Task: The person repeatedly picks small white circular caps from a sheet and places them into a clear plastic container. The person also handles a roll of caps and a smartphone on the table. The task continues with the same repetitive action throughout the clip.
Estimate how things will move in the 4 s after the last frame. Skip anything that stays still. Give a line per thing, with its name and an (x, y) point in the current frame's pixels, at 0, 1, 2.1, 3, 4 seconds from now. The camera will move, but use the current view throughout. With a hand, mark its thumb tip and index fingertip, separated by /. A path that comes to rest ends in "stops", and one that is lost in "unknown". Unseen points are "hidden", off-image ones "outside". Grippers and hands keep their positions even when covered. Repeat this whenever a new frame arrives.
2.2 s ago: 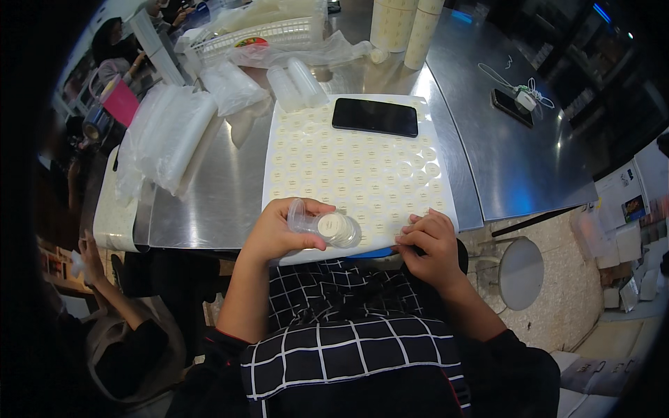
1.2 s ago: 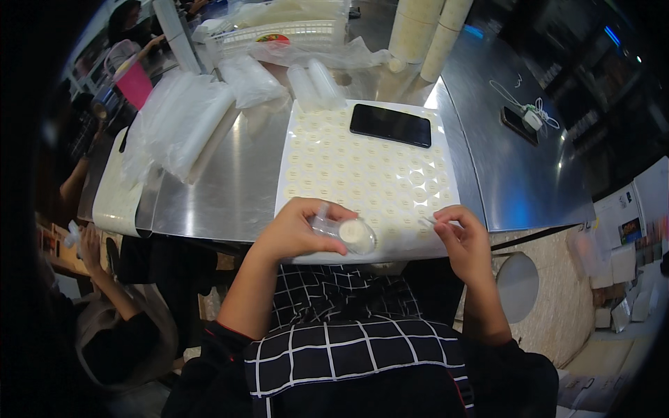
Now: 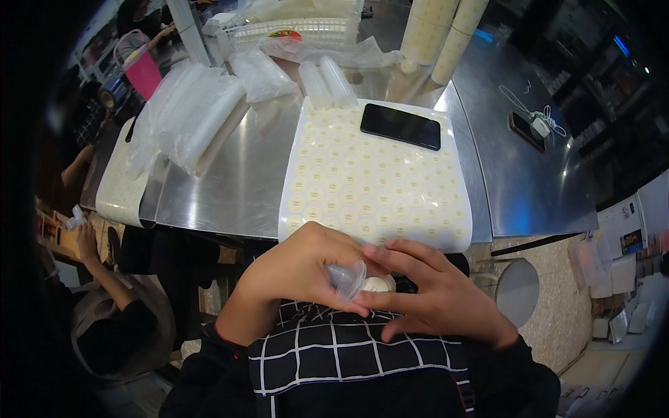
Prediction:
stack of clear hinged-lid cups: (353, 280) (330, 220) (358, 287) (351, 277) (326, 207)
round cream sticker: (376, 285) (338, 221) hidden hidden hidden
round cream sticker: hidden hidden (388, 306) (369, 290) (325, 203)
left hand: (364, 316)/(376, 276) (334, 246)/(341, 206) (362, 319)/(384, 277) (363, 311)/(373, 271) (328, 226)/(328, 191)
right hand: (385, 336)/(366, 302) (380, 259)/(384, 245) (399, 311)/(390, 309) (381, 314)/(366, 287) (350, 251)/(353, 247)

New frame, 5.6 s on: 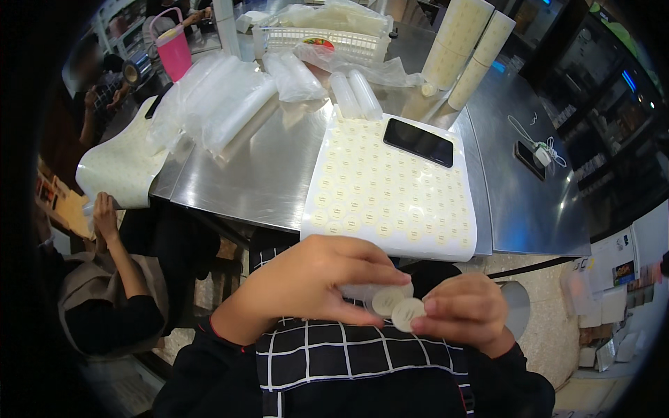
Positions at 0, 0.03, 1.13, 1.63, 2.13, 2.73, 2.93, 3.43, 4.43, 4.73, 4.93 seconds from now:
stack of clear hinged-lid cups: (376, 296) (377, 299) (360, 250) (422, 112) (409, 111) (409, 111) (409, 111) (409, 111) (417, 106) stops
small labelled plastic cup: (429, 90) (429, 90) (429, 90) (429, 90) (429, 91) (423, 115) (422, 121) hidden hidden hidden hidden
left hand: (371, 314)/(397, 272) (373, 320)/(401, 279) (376, 279)/(385, 237) (328, 94)/(325, 93) (343, 105)/(340, 107) stops
right hand: (411, 314)/(414, 312) (410, 322)/(411, 321) (383, 277)/(372, 248) (420, 120)/(435, 118) (425, 96)/(433, 84) (427, 134)/(425, 128) (424, 140)/(423, 135) (407, 123)/(412, 96) (382, 118)/(378, 109) (382, 116)/(378, 107) (387, 115)/(381, 105)

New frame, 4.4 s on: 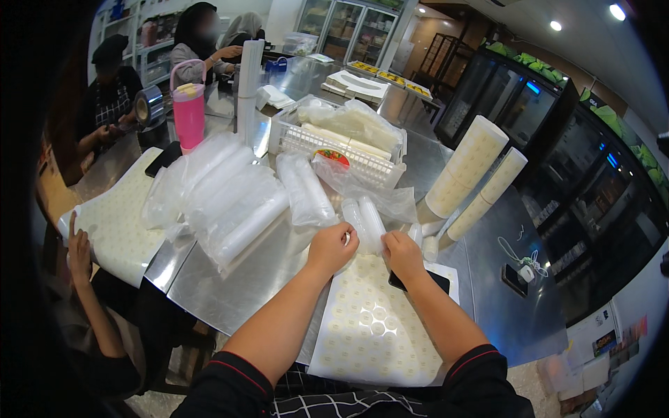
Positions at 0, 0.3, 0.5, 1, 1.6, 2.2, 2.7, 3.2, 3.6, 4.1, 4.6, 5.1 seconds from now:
stack of clear hinged-lid cups: (371, 240) (371, 241) (373, 242) (393, 280) (395, 291) (370, 259) (373, 272) (368, 281) (372, 306) (373, 304) (365, 288) (369, 303)
round cream sticker: hidden hidden hidden hidden hidden hidden hidden (376, 346) (385, 348) (384, 343) (373, 317) (380, 332)
left hand: (355, 235)/(351, 235) (355, 234)/(351, 235) (356, 233)/(352, 235) (407, 286)/(411, 278) (410, 292)/(417, 288) (380, 243)/(382, 242) (379, 270)/(392, 272) (359, 286)/(372, 283) (363, 330)/(376, 323) (367, 333)/(381, 323) (361, 305)/(376, 299) (367, 318)/(376, 308)
right hand: (386, 249)/(384, 240) (386, 247)/(384, 239) (391, 247)/(387, 236) (397, 292)/(396, 276) (407, 331)/(420, 309) (337, 376)/(341, 370) (339, 375)/(340, 373) (380, 357)/(383, 350) (385, 362)/(386, 354) (384, 357)/(384, 350) (364, 365)/(368, 328) (376, 348)/(392, 322)

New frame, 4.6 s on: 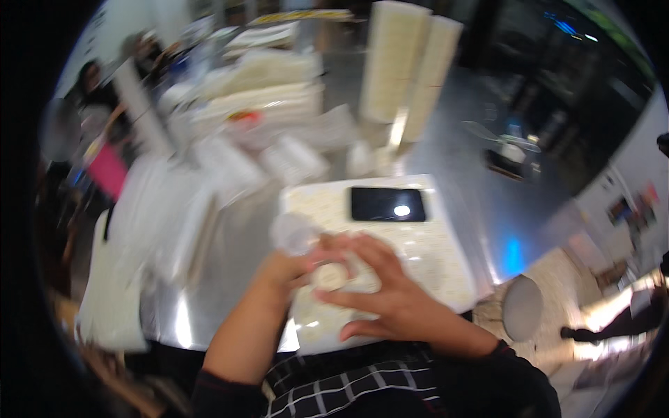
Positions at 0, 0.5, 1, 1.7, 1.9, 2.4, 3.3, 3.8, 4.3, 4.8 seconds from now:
stack of clear hinged-lid cups: (305, 246) (326, 257) (351, 268) (344, 281) (343, 281) (363, 294) (372, 301) (373, 315) (365, 297) (374, 298)
round cream sticker: (330, 276) (353, 285) (370, 292) (356, 311) (355, 311) (388, 316) (400, 317) hidden hidden hidden
round cream sticker: hidden hidden hidden hidden hidden hidden (480, 279) (406, 328) (399, 316) (400, 319)
left hand: (308, 268)/(327, 253) (328, 277)/(342, 258) (351, 291)/(356, 271) (341, 309)/(356, 292) (341, 310)/(355, 293) (370, 319)/(381, 297) (377, 329)/(389, 301) (374, 338)/(391, 311) (376, 326)/(386, 302) (383, 324)/(390, 300)
right hand: (340, 336)/(319, 296) (352, 308)/(351, 276) (446, 299)/(445, 288) (452, 319)/(455, 303) (450, 316)/(455, 305) (456, 313)/(455, 308) (480, 284)/(479, 283) (407, 337)/(409, 334) (404, 337)/(396, 313) (394, 340)/(388, 301)

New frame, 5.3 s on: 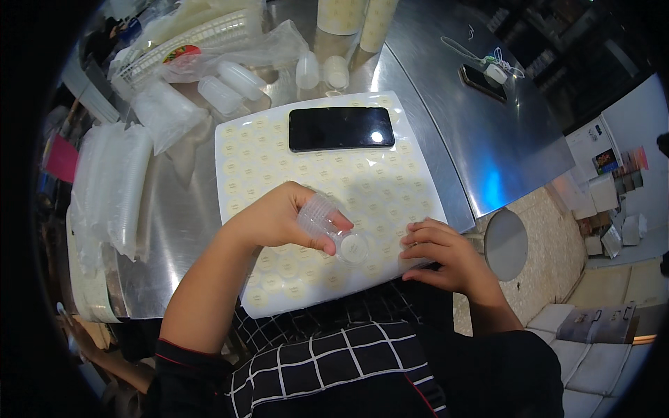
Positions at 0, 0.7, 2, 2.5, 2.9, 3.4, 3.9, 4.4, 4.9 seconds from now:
stack of clear hinged-lid cups: (327, 225) (325, 229) (332, 239) (332, 238) (332, 239) (334, 239) (335, 248) (336, 251) (325, 235)
round cream sticker: (354, 249) (353, 254) (360, 262) (359, 261) (358, 261) (360, 262) hidden hidden hidden
round cream sticker: hidden hidden hidden hidden hidden (410, 254) (374, 275) (366, 268) (358, 257)
left hand: (334, 260)/(344, 229) (333, 267)/(345, 234) (339, 275)/(352, 243) (339, 275)/(352, 243) (338, 277)/(350, 244) (339, 275)/(351, 243) (342, 279)/(352, 252) (343, 279)/(351, 256) (338, 272)/(348, 244)
right hand: (407, 273)/(407, 256) (406, 268)/(407, 261) (409, 266)/(410, 256) (409, 261)/(411, 252) (405, 266)/(407, 258) (414, 262)/(413, 250) (390, 281)/(383, 280) (380, 277)/(371, 275) (373, 277)/(359, 258)

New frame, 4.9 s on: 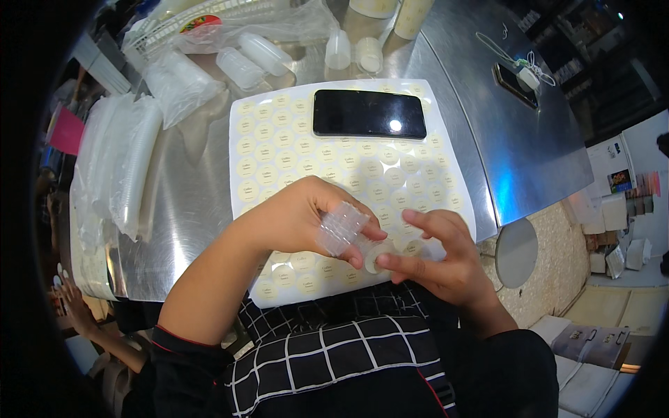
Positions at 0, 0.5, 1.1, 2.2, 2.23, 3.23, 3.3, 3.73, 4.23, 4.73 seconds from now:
stack of clear hinged-lid cups: (347, 232) (352, 229) (355, 217) (353, 219) (352, 219) (353, 246) (353, 243) (350, 219) (361, 206) (357, 200)
round cream sticker: (380, 258) (381, 261) (380, 243) (377, 244) (377, 244) hidden hidden hidden hidden hidden
round cream sticker: hidden hidden hidden hidden hidden (375, 263) (376, 261) (381, 246) (385, 228) (380, 218)
left hand: (358, 273)/(371, 243) (356, 267)/(371, 238) (357, 256)/(374, 221) (354, 260)/(371, 224) (354, 261)/(371, 225) (351, 281)/(374, 249) (351, 278)/(373, 245) (354, 263)/(373, 231) (359, 247)/(380, 207) (355, 241)/(374, 200)
right hand: (392, 280)/(382, 260) (371, 300)/(360, 241) (394, 280)/(397, 267) (397, 274)/(400, 267) (399, 273)/(401, 266) (386, 280)/(377, 269) (387, 280)/(377, 263) (369, 308)/(356, 250) (382, 286)/(400, 265) (360, 286)/(361, 279)

